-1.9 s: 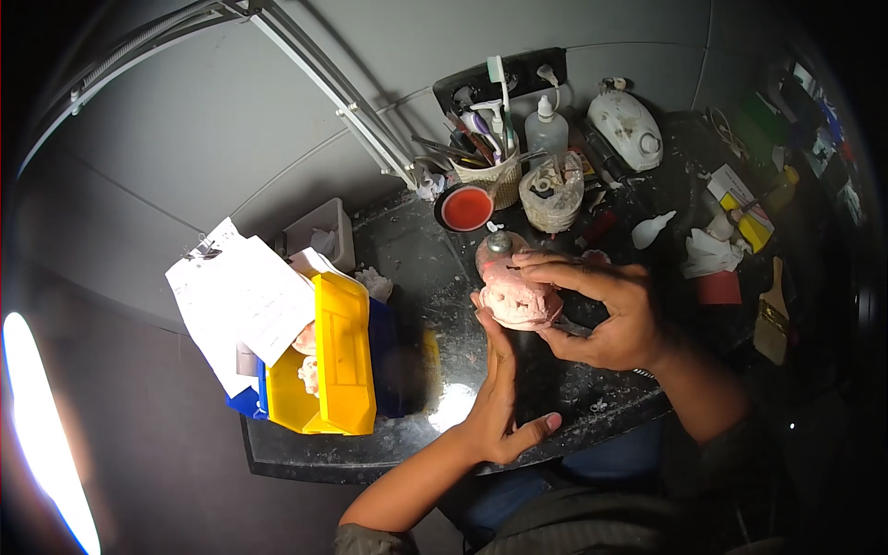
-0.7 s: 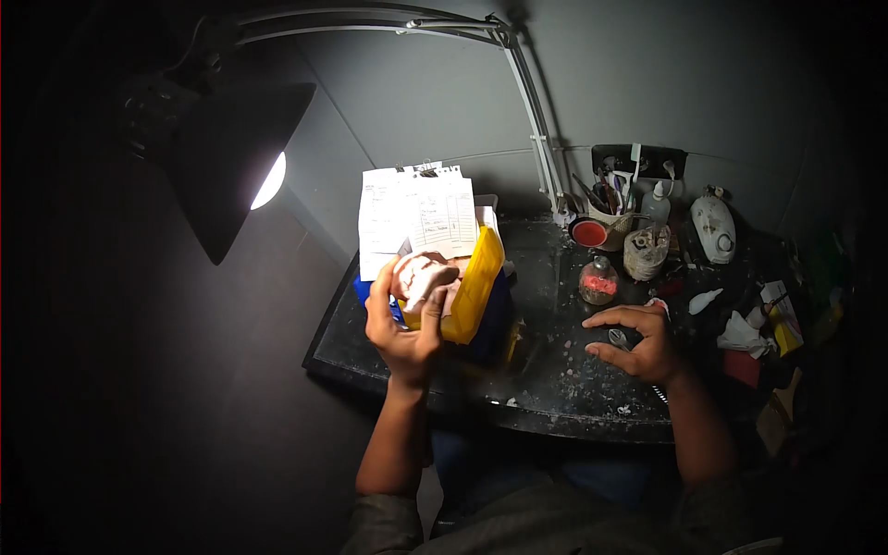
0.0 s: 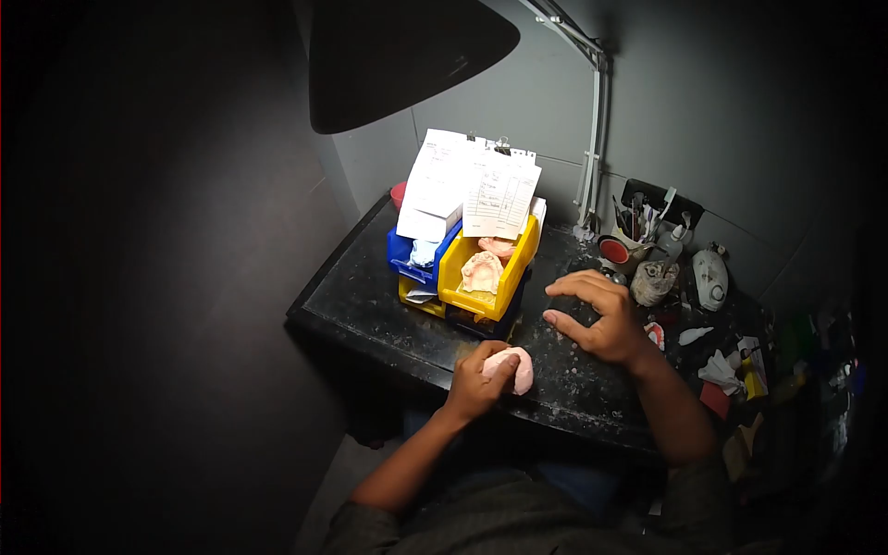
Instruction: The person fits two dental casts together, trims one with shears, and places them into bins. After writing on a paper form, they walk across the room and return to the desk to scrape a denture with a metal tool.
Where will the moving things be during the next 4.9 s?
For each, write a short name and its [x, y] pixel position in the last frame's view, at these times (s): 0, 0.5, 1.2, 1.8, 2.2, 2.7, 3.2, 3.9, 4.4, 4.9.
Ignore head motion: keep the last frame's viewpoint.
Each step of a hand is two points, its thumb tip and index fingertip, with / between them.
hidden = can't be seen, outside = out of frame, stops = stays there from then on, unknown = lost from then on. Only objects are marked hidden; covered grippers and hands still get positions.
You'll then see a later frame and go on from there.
pink upper dental cast: hidden hidden hidden hidden [581, 328] [580, 321] [567, 314] [575, 311] [578, 311] [583, 320]
pink horseshoe-shaped lower dental cast: [511, 368] [522, 367] [519, 367] [553, 370] [583, 333] [581, 338] [555, 374] stops
pink upper dental cast with rough edges: [481, 273] [476, 273] [521, 204] [616, 317] [614, 348] [607, 353] [601, 370] [614, 345] stops
left hand: [513, 360]/[507, 352] [521, 359]/[514, 350] [516, 358]/[513, 349] [561, 363]/[556, 350] [590, 342]/[587, 315] [580, 330]/[576, 308] [562, 317]/[559, 300] [565, 318]/[559, 286] [568, 321]/[561, 287] [571, 329]/[568, 303]
right hand: [550, 319]/[556, 297] [483, 260]/[487, 247] [537, 194]/[534, 182] [616, 320]/[610, 296] [611, 349]/[604, 332] [606, 351]/[604, 335] [602, 370]/[591, 359] [611, 351]/[608, 328] [612, 346]/[607, 325] [613, 343]/[607, 329]

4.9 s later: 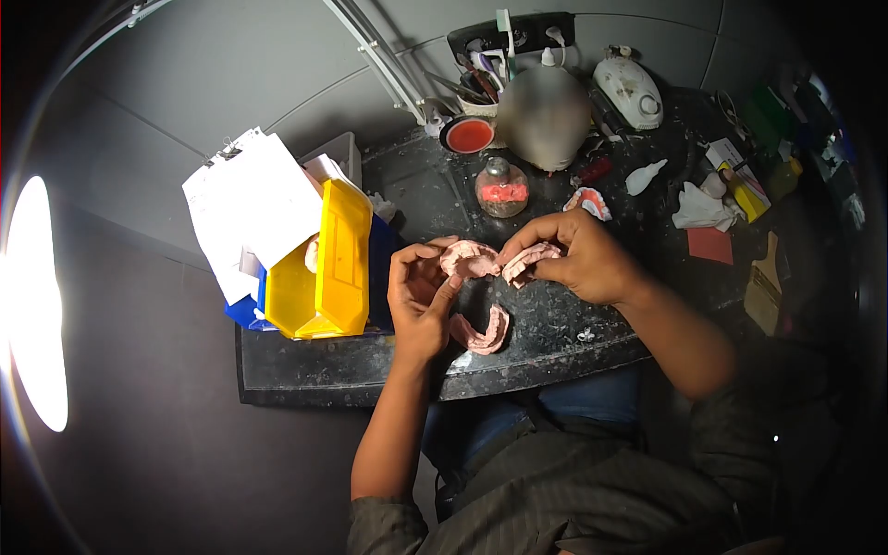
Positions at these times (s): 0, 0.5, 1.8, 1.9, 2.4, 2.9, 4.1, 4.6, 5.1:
pink upper dental cast: [469, 258] [461, 271] [466, 269] [466, 270] [468, 272] [468, 274] [474, 288] [468, 287] [466, 286]
pink upper dental cast with rough edges: [530, 262] [524, 251] [530, 238] [525, 239] [522, 244] [519, 251] [526, 250] [524, 251] [518, 251]
left hand: [461, 278]/[435, 252] [447, 276]/[427, 264] [441, 268]/[430, 263] [443, 268]/[432, 263] [447, 272]/[433, 258] [442, 276]/[429, 258] [465, 286]/[448, 260] [455, 281]/[440, 263] [448, 281]/[435, 264]

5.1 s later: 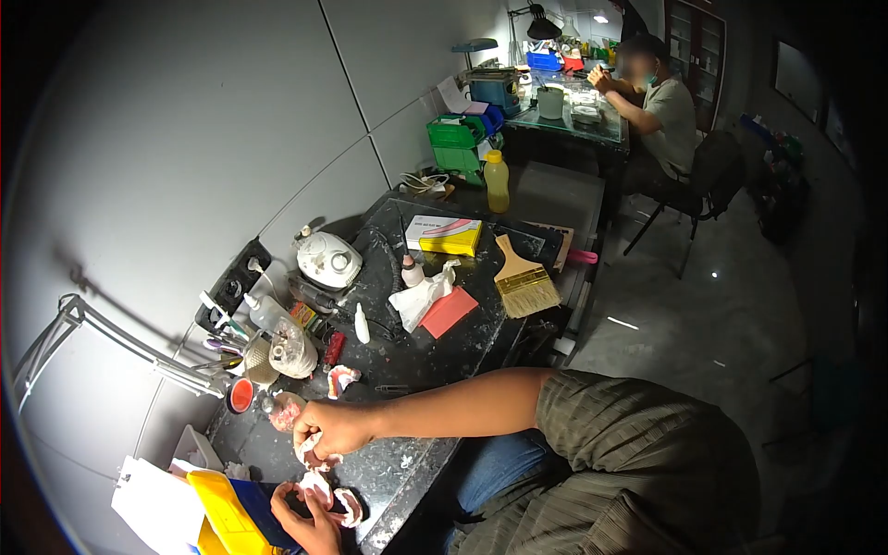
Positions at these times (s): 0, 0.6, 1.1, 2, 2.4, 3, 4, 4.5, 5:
pink upper dental cast: [316, 488] [316, 488] [315, 487] [326, 476] [278, 550] [161, 525] [340, 512] stops
pink horseshoe-shaped lower dental cast: [348, 508] [348, 508] [348, 508] [351, 503] outside [210, 548] [348, 527] stops
pink upper dental cast with rough edges: [311, 450] [312, 449] [310, 448] [330, 423] [326, 430] [326, 440] [314, 453] [196, 524] [238, 519]
left hand: [303, 493]/[287, 489] [303, 494]/[288, 489] [312, 492]/[288, 486] [315, 494]/[290, 491] outside [154, 538]/[139, 539] [321, 492]/[293, 474] [196, 523]/[177, 533] [221, 522]/[205, 524]
right hand: [318, 458]/[305, 456] [319, 461]/[306, 458] [318, 458]/[306, 456] [319, 445]/[299, 444] [317, 451]/[300, 451] [322, 460]/[305, 461] [314, 478]/[291, 472] [307, 485]/[299, 486] [309, 485]/[305, 487]

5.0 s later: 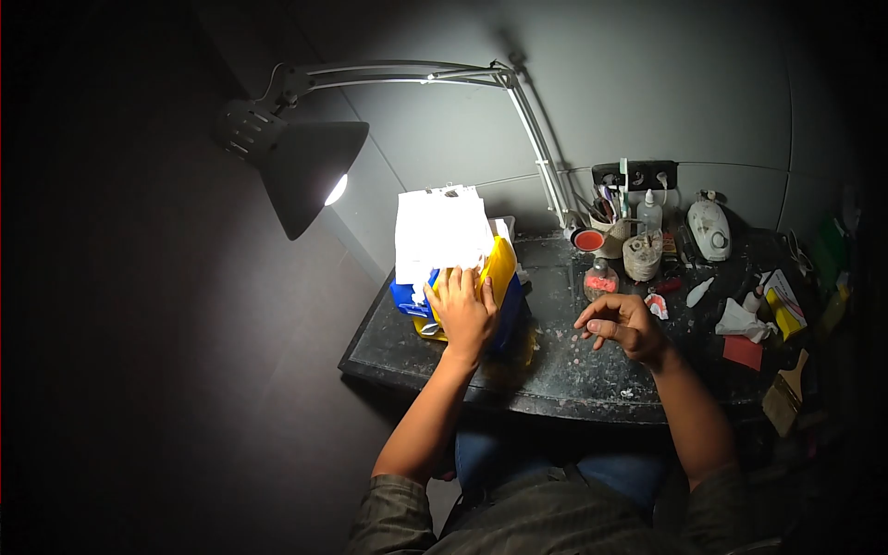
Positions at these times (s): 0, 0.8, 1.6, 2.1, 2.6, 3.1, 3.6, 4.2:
pink upper dental cast with rough edges: [469, 275] [481, 291] stops
yellow bin with clipped form: [479, 279] [514, 315] [565, 365] [566, 365] [554, 364] [522, 325] [492, 294] [478, 307]
blue bin with tan dental casts: [508, 312] [508, 312] [508, 312] [486, 349] [487, 364] [459, 413] [499, 416] [573, 361]
paper dental form with pink copy: hidden hidden [484, 266] [470, 297] [468, 310] [448, 356] [502, 362] [561, 304]
left hand: [487, 281]/[472, 269] [519, 331]/[520, 310] [515, 348]/[504, 326] [505, 386]/[496, 363] [463, 370]/[459, 353] [434, 418]/[430, 399] [475, 427]/[472, 407] [559, 350]/[527, 314]
right hand: [594, 326]/[583, 325] [600, 301]/[592, 305] [588, 320]/[592, 325] [597, 333]/[604, 336] [552, 396]/[566, 382] [529, 337]/[539, 340] [518, 330]/[522, 321] [674, 345]/[683, 343]

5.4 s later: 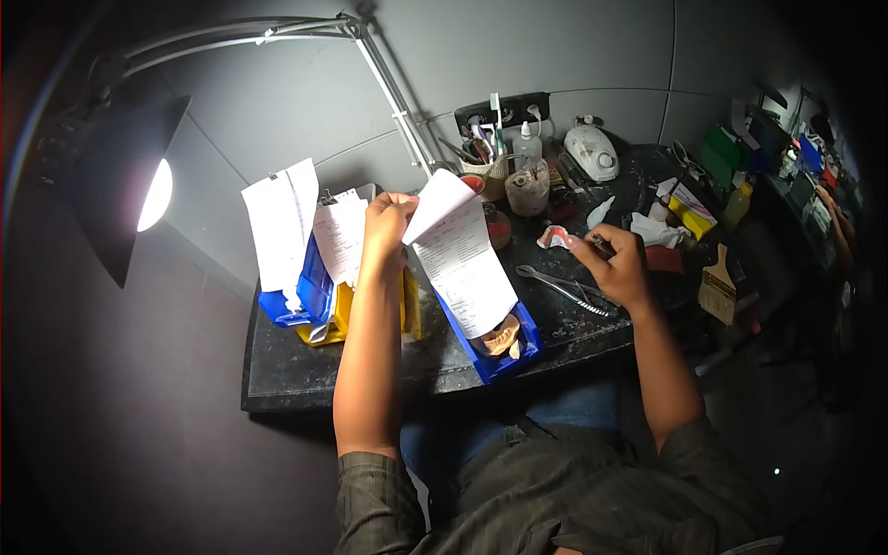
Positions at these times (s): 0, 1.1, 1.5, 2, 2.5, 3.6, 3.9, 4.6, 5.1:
black pen: [599, 247] [471, 180] [475, 191] [480, 203] [487, 225] [535, 214] [488, 242] stops
left hand: [413, 200]/[412, 200] [440, 221]/[403, 191] [418, 220]/[428, 205] [439, 236]/[429, 204] [445, 237]/[434, 199] [450, 239]/[441, 200] [442, 231]/[440, 200] stops
right hand: [570, 241]/[588, 254] [445, 190]/[455, 180] [512, 143]/[503, 179] [540, 150]/[477, 191] [468, 230]/[459, 226] [495, 185]/[491, 181] [459, 249]/[454, 241] [453, 256]/[456, 244] [457, 254]/[462, 243]

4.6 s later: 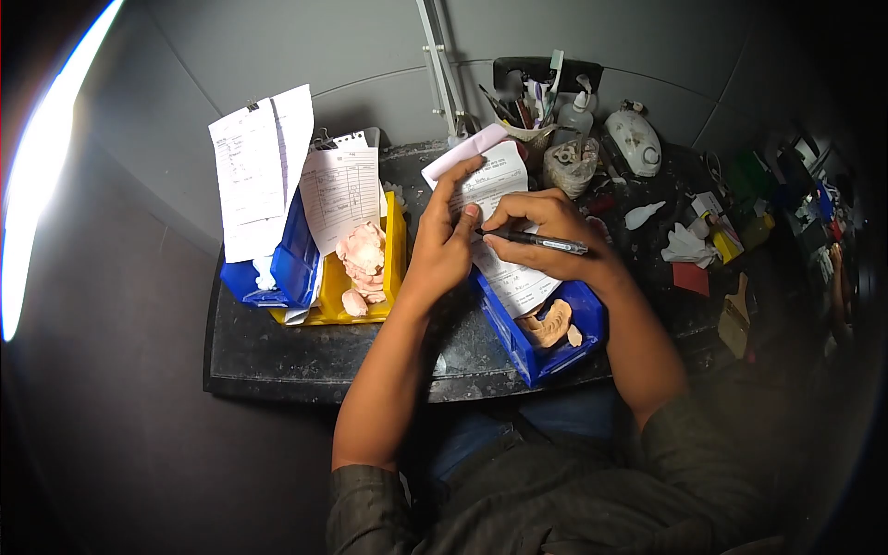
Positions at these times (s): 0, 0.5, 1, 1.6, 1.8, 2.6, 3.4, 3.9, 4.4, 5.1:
paper dental form with pink copy: [499, 225] [499, 225] [500, 225] [499, 226] [498, 225] [507, 229] [510, 227] [533, 222] [517, 239] [520, 217]
black pen: [534, 240] [542, 242] [540, 242] [546, 241] [547, 241] [620, 198] [597, 220] [630, 182] [640, 195] [591, 367]
left hand: [476, 205]/[478, 163] [478, 206]/[479, 163] [478, 206]/[479, 163] [479, 207]/[480, 163] [479, 207]/[480, 163] [482, 208]/[486, 167] [480, 209]/[485, 164] [482, 243]/[492, 166] [493, 209]/[494, 172] [480, 209]/[491, 176]
right hand: [494, 244]/[498, 229] [499, 242]/[507, 228] [501, 241]/[509, 229] [509, 238]/[516, 230] [511, 238]/[518, 230] [567, 163]/[572, 156] [542, 232]/[549, 218] [580, 182]/[598, 176] [583, 193]/[594, 186] [573, 365]/[568, 357]

